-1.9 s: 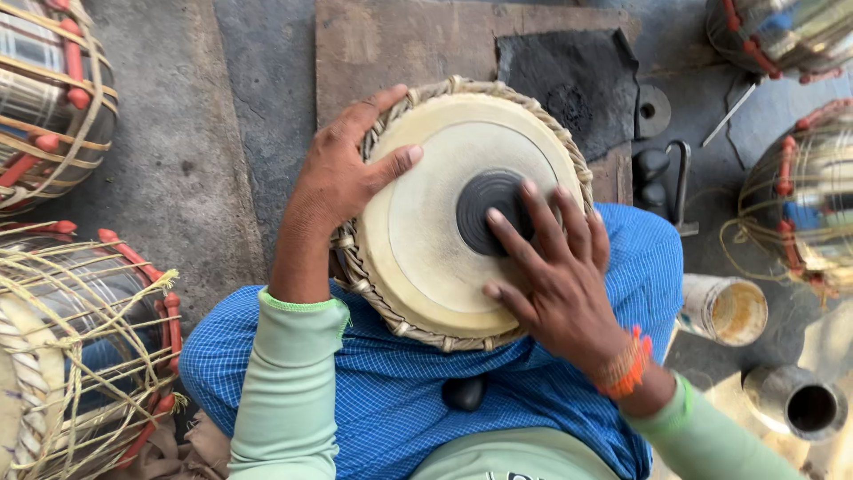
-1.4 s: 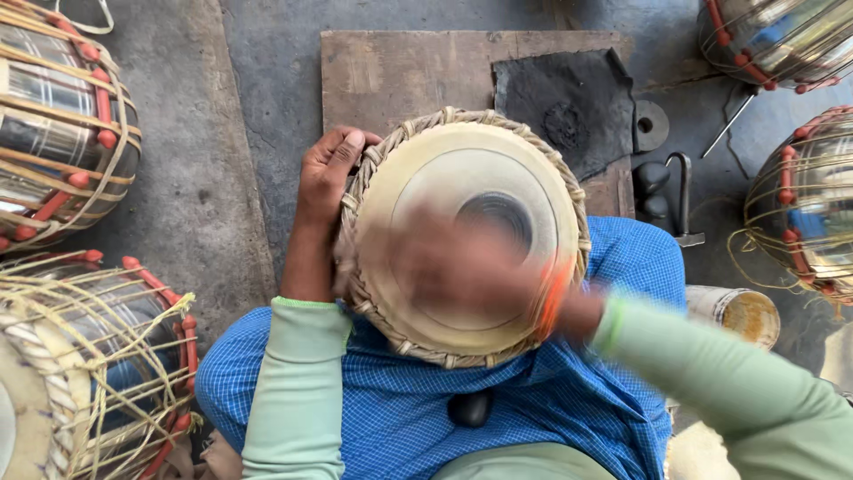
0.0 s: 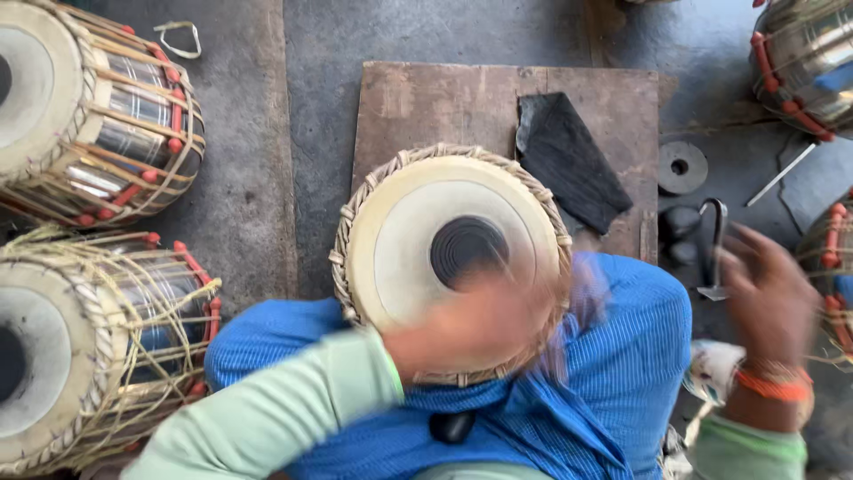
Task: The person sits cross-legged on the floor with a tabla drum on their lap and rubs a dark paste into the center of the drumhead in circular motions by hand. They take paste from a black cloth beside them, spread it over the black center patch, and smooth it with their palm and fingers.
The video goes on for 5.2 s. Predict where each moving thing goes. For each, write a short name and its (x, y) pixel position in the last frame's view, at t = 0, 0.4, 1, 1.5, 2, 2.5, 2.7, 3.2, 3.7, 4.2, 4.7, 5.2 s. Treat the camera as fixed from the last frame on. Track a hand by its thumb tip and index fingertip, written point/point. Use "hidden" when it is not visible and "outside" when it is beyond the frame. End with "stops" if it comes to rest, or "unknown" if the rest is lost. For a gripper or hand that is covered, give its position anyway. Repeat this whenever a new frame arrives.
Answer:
smooth black polishing stone: (452, 427) (452, 427) (452, 427) (452, 427) (452, 427) (452, 427) (452, 427) (452, 427) (452, 427) (469, 428) (592, 449) hidden
left hand: (529, 333)/(555, 266) (529, 327)/(555, 260) (541, 329)/(570, 259) (532, 252)/(539, 174) (523, 249)/(518, 171) (556, 349)/(594, 271) (535, 178)/(526, 88) (543, 311)/(560, 226) (532, 271)/(529, 188) (522, 265)/(494, 178) (527, 330)/(527, 238) (528, 290)/(500, 203)
right hand: (722, 257)/(740, 232) (730, 345)/(747, 348) (765, 347)/(771, 370) (781, 369)/(776, 381) (645, 415)/(667, 400) (653, 426)/(650, 418) (634, 407)/(653, 393) (645, 429)/(653, 413) (565, 445)/(543, 412) (480, 449)/(470, 401) (617, 369)/(600, 391) outside

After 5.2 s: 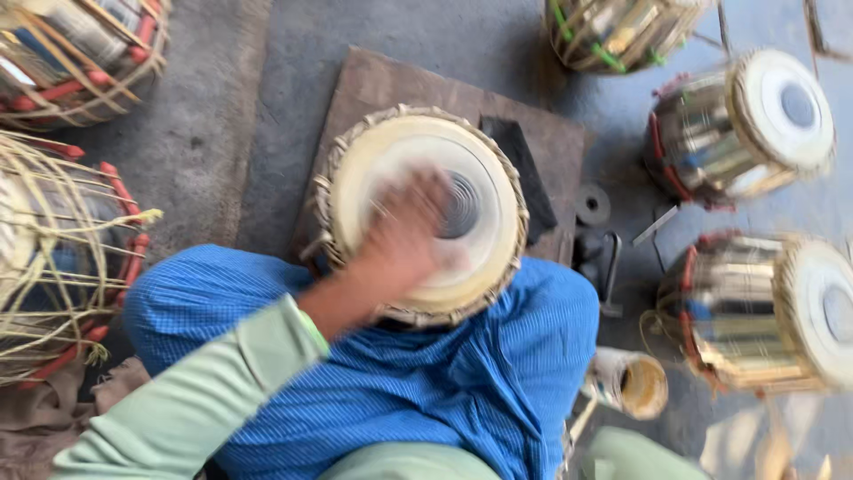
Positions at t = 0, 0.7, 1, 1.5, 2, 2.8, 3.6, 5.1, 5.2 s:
left hand: (471, 278)/(459, 193) (409, 169)/(403, 112) (408, 166)/(403, 118) (398, 161)/(397, 118) (393, 162)/(390, 120) (394, 161)/(390, 119) (392, 164)/(385, 125) (403, 168)/(396, 128) (403, 167)/(396, 127)
right hand: (775, 380)/(751, 353) (451, 158)/(468, 138) (440, 167)/(454, 142) (412, 214)/(422, 185) (370, 277)/(372, 243) (399, 161)/(418, 127) (371, 276)/(370, 245) (429, 182)/(441, 158) (414, 215)/(422, 190)

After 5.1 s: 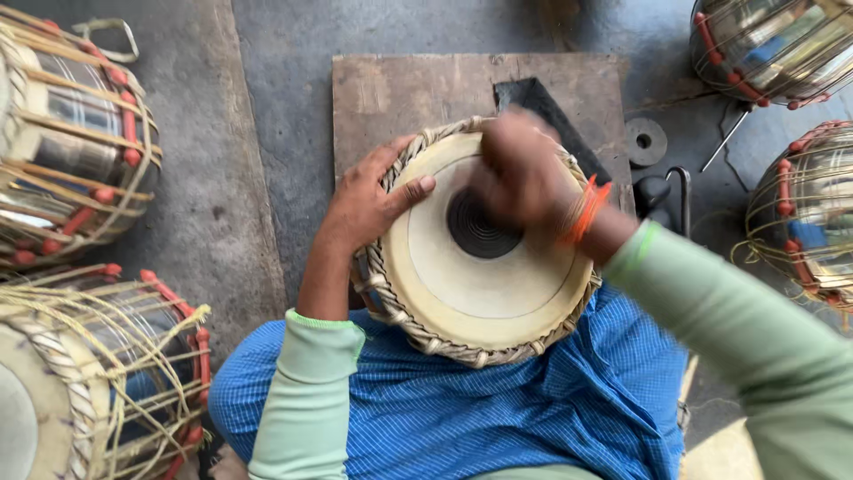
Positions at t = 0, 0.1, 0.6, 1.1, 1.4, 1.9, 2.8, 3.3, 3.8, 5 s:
right hand: (463, 190)/(468, 160) (456, 228)/(457, 199) (450, 234)/(453, 205) (434, 227)/(438, 199) (443, 174)/(453, 151) (422, 232)/(422, 200) (445, 299)/(435, 269) (459, 185)/(463, 151) (433, 287)/(421, 256) (448, 213)/(446, 182)

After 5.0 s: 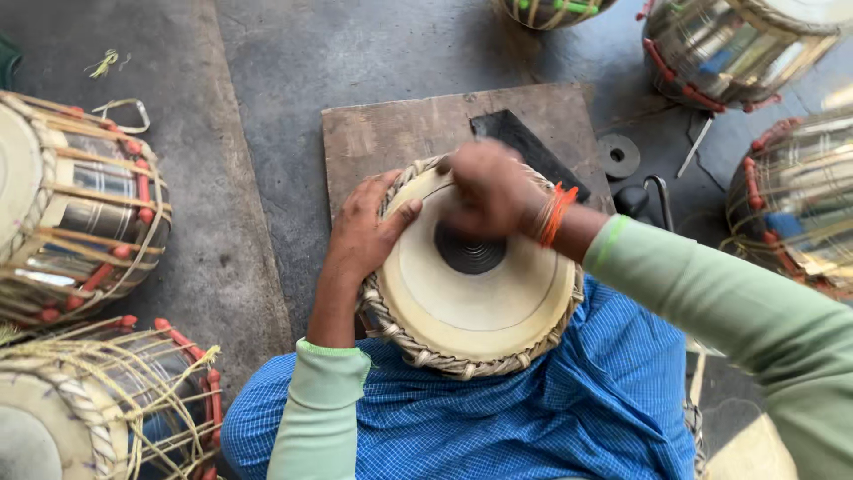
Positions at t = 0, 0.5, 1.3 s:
left hand: (418, 203)/(396, 170) (391, 192)/(393, 174) (397, 212)/(390, 182)
right hand: (440, 238)/(435, 210) (429, 285)/(413, 260) (436, 200)/(435, 147)

